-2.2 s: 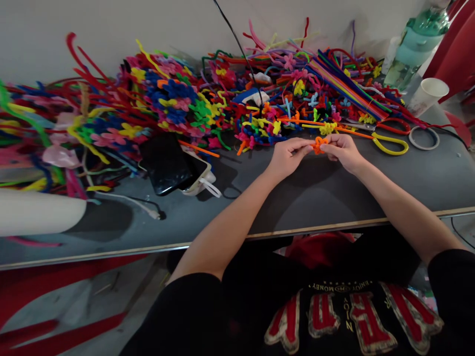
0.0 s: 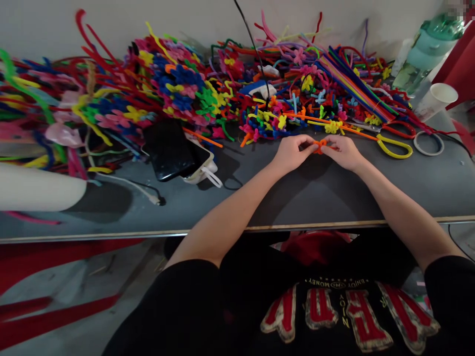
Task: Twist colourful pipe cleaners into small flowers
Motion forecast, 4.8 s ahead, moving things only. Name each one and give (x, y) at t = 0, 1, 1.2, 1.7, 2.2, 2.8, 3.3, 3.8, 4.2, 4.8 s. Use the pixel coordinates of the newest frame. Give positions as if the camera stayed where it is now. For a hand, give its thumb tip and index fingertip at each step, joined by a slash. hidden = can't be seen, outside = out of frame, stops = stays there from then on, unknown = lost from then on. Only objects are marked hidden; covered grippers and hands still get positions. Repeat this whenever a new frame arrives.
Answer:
right hand: (320, 148)/(321, 147) (317, 145)/(317, 151) (318, 143)/(318, 149) (320, 138)/(320, 129) (319, 143)/(320, 148) (322, 147)/(320, 145) (321, 146)/(320, 147) (323, 146)/(321, 151) stops

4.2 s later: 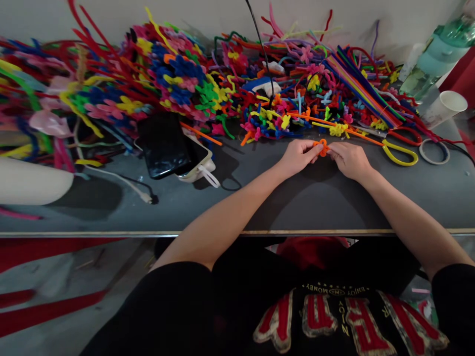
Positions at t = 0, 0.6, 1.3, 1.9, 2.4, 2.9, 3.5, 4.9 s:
right hand: (329, 150)/(326, 156) (328, 149)/(325, 155) (329, 148)/(328, 147) (330, 148)/(329, 148) (328, 148)/(327, 150) (327, 148)/(327, 150) (328, 149)/(327, 151) (330, 145)/(328, 145)

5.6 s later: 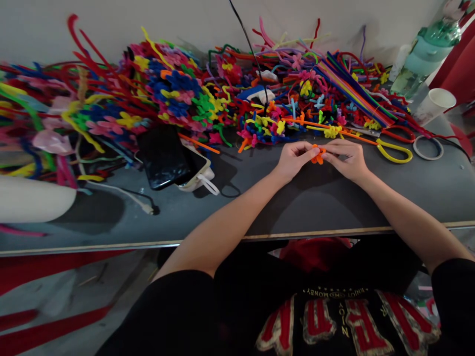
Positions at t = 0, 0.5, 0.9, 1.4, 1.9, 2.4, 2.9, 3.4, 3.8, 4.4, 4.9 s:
orange pipe cleaner flower: (318, 154) (314, 144) (312, 141) (312, 141) (306, 137) (305, 137) (309, 142) (312, 145) (312, 146) (310, 147) (305, 145)
red and yellow handled scissors: (380, 135) (380, 135) (382, 138) (376, 141) (384, 126) (379, 128) (373, 122) (372, 125) (363, 129) (363, 126) (356, 131)
pink pipe cleaner flower: (341, 121) (341, 121) (341, 121) (341, 121) (344, 108) (349, 104) (347, 86) (342, 95) (329, 106) (328, 103) (312, 111)
left hand: (321, 148)/(316, 158) (317, 141)/(315, 153) (316, 138)/(314, 148) (315, 137)/(310, 150) (310, 135)/(308, 143) (310, 133)/(306, 146) (311, 134)/(307, 151) (313, 137)/(309, 155) (316, 139)/(309, 157) (315, 138)/(309, 156) (304, 134)/(302, 135)
right hand: (321, 154)/(316, 153) (360, 133)/(363, 136) (389, 145)/(393, 132) (380, 160)/(384, 141) (383, 140)/(388, 125) (368, 135)/(384, 135) (359, 129)/(374, 133) (365, 136)/(381, 134) (357, 142)/(371, 132) (361, 139)/(369, 131) (360, 142)/(362, 135)

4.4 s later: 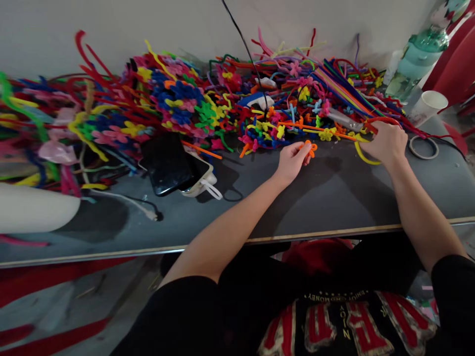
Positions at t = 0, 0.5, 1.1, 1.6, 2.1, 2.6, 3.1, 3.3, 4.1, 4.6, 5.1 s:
red and yellow handled scissors: (360, 129) (353, 133) (350, 135) (343, 138) (338, 142) (339, 143) (339, 139) (339, 140) (342, 141) (347, 133) (341, 142)
pink pipe cleaner flower: (325, 108) (310, 115) (296, 120) (301, 122) (307, 125) (307, 126) (312, 132) (312, 133) (314, 134) (310, 130) (306, 129)
left hand: (314, 141)/(308, 159) (303, 137)/(301, 138) (294, 128)/(297, 139) (299, 131)/(301, 141) (304, 136)/(304, 148) (304, 138)/(307, 148) (306, 140)/(305, 153) (306, 141)/(307, 154) (308, 143)/(308, 156) (305, 139)/(306, 150) (303, 138)/(306, 146)
right hand: (359, 141)/(366, 133) (357, 144)/(360, 137) (350, 145)/(356, 140) (336, 151)/(347, 148) (329, 154)/(342, 151) (330, 151)/(345, 155) (330, 153)/(346, 139) (330, 151)/(343, 142) (334, 148)/(349, 150) (337, 146)/(351, 136) (332, 152)/(349, 153)

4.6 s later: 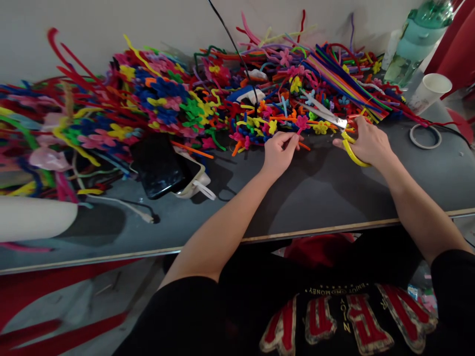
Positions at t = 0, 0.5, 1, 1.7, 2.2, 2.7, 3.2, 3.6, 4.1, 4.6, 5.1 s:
orange pipe cleaner flower: (301, 144) (301, 144) (301, 144) (301, 144) (296, 134) (301, 142) stops
red and yellow handled scissors: (344, 125) (338, 134) (343, 126) (339, 127) (334, 131) (331, 139) stops
pink pipe cleaner flower: (302, 123) (298, 122) (285, 124) (267, 128) stops
left hand: (299, 133)/(301, 145) (297, 131)/(301, 141) (280, 124)/(272, 114) (306, 147)/(298, 143) (301, 130)/(301, 137) (306, 136)/(302, 140) (305, 136)/(300, 141) (305, 138)/(300, 144) (304, 137)/(298, 144) stops
right hand: (333, 139)/(348, 127) (328, 145)/(347, 146) (333, 138)/(349, 133) (332, 138)/(346, 131) (323, 149)/(336, 127) (321, 156)/(334, 123) (322, 155)/(334, 120) (323, 155)/(335, 121) (325, 154)/(337, 118) (322, 154)/(334, 127) (323, 156)/(332, 130)

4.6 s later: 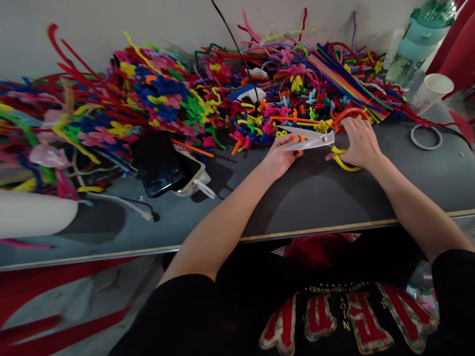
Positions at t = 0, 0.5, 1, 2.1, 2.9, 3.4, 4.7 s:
right hand: (323, 154)/(334, 127) (324, 155)/(333, 129) (323, 157)/(333, 127) (324, 155)/(333, 134) (324, 154)/(331, 132) (325, 152)/(334, 138) (325, 152)/(332, 139)

